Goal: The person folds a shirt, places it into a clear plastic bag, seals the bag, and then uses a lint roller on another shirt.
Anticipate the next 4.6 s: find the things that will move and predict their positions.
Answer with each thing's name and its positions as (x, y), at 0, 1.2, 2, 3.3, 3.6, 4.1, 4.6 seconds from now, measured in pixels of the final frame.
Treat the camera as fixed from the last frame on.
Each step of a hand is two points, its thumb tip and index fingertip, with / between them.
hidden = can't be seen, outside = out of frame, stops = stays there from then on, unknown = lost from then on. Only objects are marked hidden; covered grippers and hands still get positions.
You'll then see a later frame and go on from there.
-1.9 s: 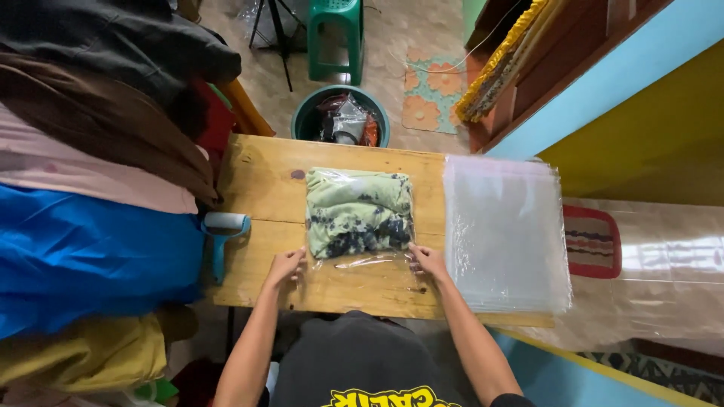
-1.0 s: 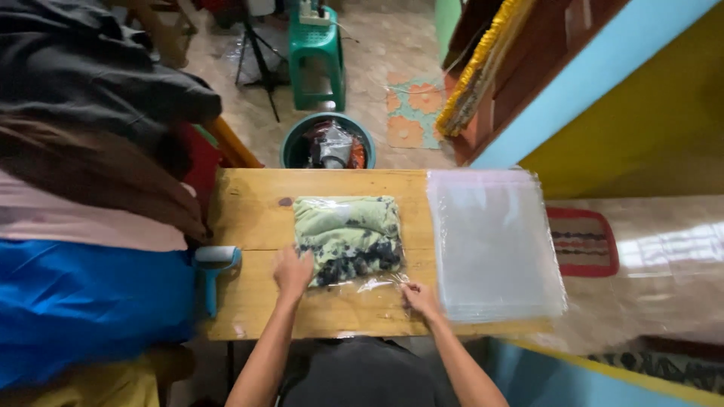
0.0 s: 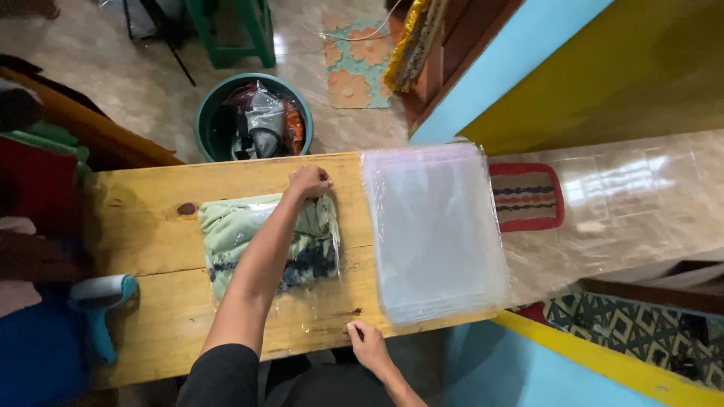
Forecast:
green tie-dye shirt in clear plastic bag: (271, 244) (281, 243) (266, 238) (259, 249) (263, 248) (261, 247) (205, 273)
left hand: (329, 182)/(327, 187) (207, 196)/(209, 206) (197, 185)/(197, 198) (186, 294)/(195, 312) (191, 292)/(203, 295) (192, 280)/(191, 295) (47, 250)/(72, 251)
right hand: (348, 324)/(353, 340) (244, 348)/(266, 343) (209, 326)/(223, 324) (325, 277)/(323, 289) (328, 275)/(331, 287) (336, 263)/(333, 276) (332, 215)/(321, 217)

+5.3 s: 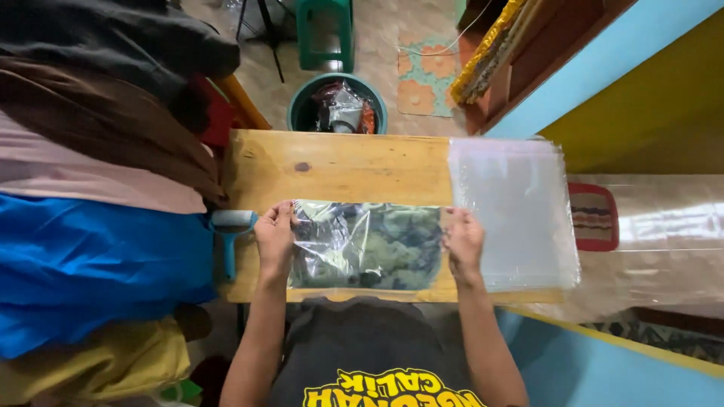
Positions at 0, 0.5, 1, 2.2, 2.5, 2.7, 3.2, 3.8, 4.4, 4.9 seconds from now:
green tie-dye shirt in clear plastic bag: (365, 245) (367, 234) (363, 228) stops
left hand: (285, 204)/(293, 205) (318, 204)/(316, 210) (313, 212)/(312, 213) (307, 193)/(303, 197) (305, 191)/(303, 197) (309, 189)/(306, 198) (315, 213)/(313, 214) (315, 222)/(307, 222) (295, 215)/(303, 221) (304, 226)/(308, 234)
right hand: (460, 210)/(448, 212) (423, 204)/(421, 209) (408, 217)/(408, 216) (417, 196)/(416, 199) (419, 196)/(416, 202) (420, 197)/(419, 199) (415, 216)/(418, 220) (417, 232)/(412, 236) (421, 229)/(419, 228) (419, 237)/(417, 238)

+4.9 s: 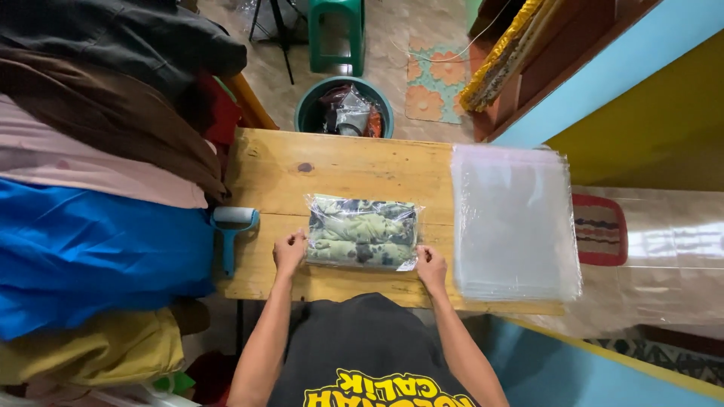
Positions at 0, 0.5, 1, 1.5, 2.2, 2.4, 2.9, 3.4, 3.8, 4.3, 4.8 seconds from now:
left hand: (303, 231)/(307, 238) (304, 229)/(306, 236) (307, 230)/(307, 236) (355, 218)/(346, 196) (355, 218)/(344, 197) (354, 217)/(344, 196) (355, 217)/(345, 196) (355, 216)/(345, 195) (354, 215)/(344, 194) (365, 223)/(350, 190) (373, 226)/(359, 192)
right hand: (418, 247)/(416, 248) (414, 248)/(428, 237) (371, 220)/(382, 198) (371, 224)/(382, 202) (369, 227)/(383, 202) (369, 225)/(383, 200) (369, 225)/(383, 198) (369, 225)/(382, 199) (370, 225)/(383, 200) (370, 234)/(382, 206) (372, 233)/(381, 207)

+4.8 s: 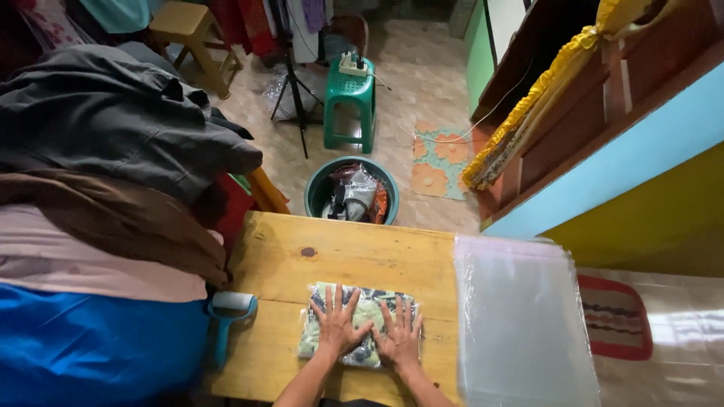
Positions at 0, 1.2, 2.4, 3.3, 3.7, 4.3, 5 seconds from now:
green tie-dye shirt in clear plastic bag: (361, 326) (362, 324) (361, 324) (360, 321) (359, 319) (361, 342) (369, 332)
left hand: (373, 321)/(359, 286) (370, 318)/(356, 287) (354, 327)/(341, 292) (361, 319)/(352, 284) (361, 319)/(352, 288) (345, 330)/(320, 317) (337, 337)/(332, 347)
right hand: (371, 328)/(381, 301) (372, 327)/(387, 299) (376, 334)/(391, 307) (366, 323)/(378, 292) (366, 324)/(378, 293) (385, 338)/(388, 308) (381, 340)/(390, 340)

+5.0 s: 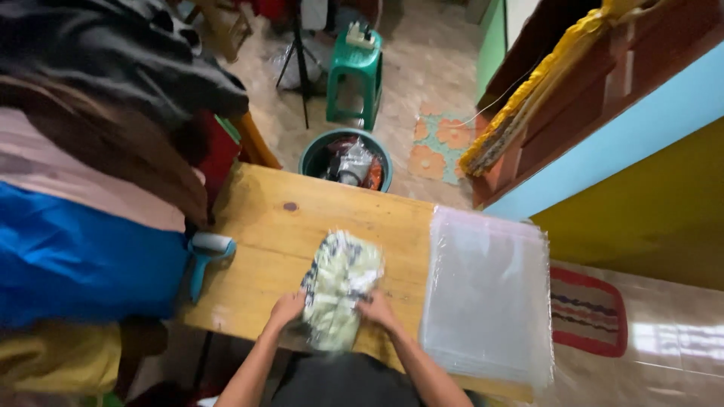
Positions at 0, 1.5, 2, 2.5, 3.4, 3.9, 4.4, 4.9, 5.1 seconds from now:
green tie-dye shirt in clear plastic bag: (339, 289) (329, 148) stops
pink long-sleeved shirt: (79, 179) (79, 179) (79, 179) (79, 179) (22, 152) outside (130, 274) (301, 293) (317, 321)
left hand: (307, 290)/(303, 301) (318, 242)/(305, 231) (290, 249)/(276, 238) (116, 220)/(97, 204) outside outside (128, 257)/(125, 241) (291, 308)/(312, 309) (303, 339)/(309, 338)
right hand: (349, 298)/(359, 300) (374, 231)/(372, 224) (319, 254)/(314, 248) (185, 228)/(181, 218) (13, 178)/outside outside (57, 386)/(45, 384) (298, 302)/(313, 256) (350, 320)/(340, 310)

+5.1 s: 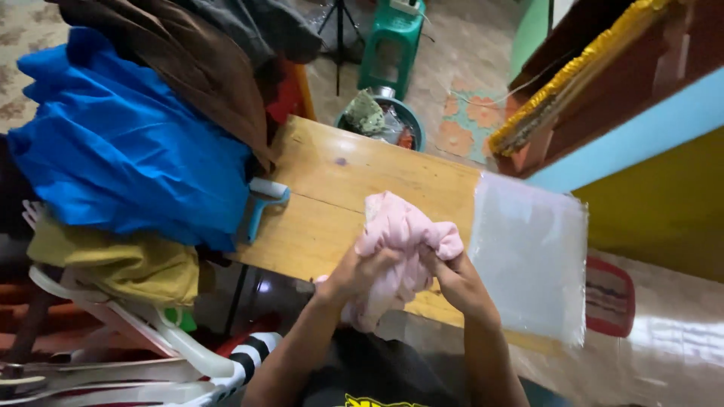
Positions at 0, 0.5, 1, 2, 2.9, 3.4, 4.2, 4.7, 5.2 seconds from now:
pink long-sleeved shirt: (396, 249) (396, 285) (387, 291) (382, 248) (370, 206) stops
blue lint roller: (265, 199) (265, 199) (265, 199) hidden (262, 191) (331, 189) (335, 183) (318, 142) (411, 162)
left hand: (405, 252)/(409, 253) (407, 287)/(405, 238) (279, 220)/(290, 225) (278, 157)/(280, 158) (272, 208)/(250, 197) (331, 205)/(323, 204) (344, 205)/(339, 209) (324, 151)/(328, 159) (418, 171)/(406, 170)
right hand: (432, 248)/(421, 239) (388, 289)/(378, 290) (519, 334)/(503, 312) (504, 223)/(507, 221) (380, 266)/(398, 240) (393, 228)/(420, 222) (392, 191)/(425, 178) (413, 203)/(431, 191) (388, 254)/(417, 238)

